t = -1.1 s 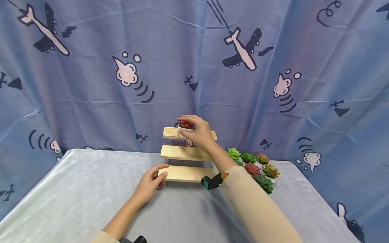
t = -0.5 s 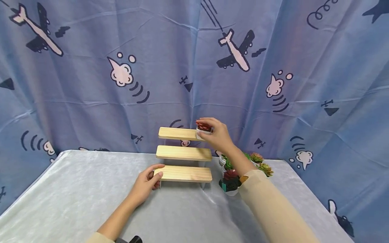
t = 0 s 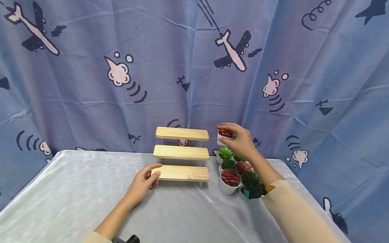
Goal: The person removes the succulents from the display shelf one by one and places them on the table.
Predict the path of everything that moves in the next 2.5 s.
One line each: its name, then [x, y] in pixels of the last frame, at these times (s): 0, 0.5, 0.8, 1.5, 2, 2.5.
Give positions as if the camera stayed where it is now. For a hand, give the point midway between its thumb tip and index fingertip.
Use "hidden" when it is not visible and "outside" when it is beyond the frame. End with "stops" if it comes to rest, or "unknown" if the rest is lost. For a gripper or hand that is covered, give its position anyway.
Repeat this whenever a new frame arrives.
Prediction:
red succulent in white pot: [225, 136] [249, 145] [263, 152] [281, 173] [278, 177] hidden
right hand: [225, 132] [249, 141] [262, 150] [280, 170] [276, 173] unknown

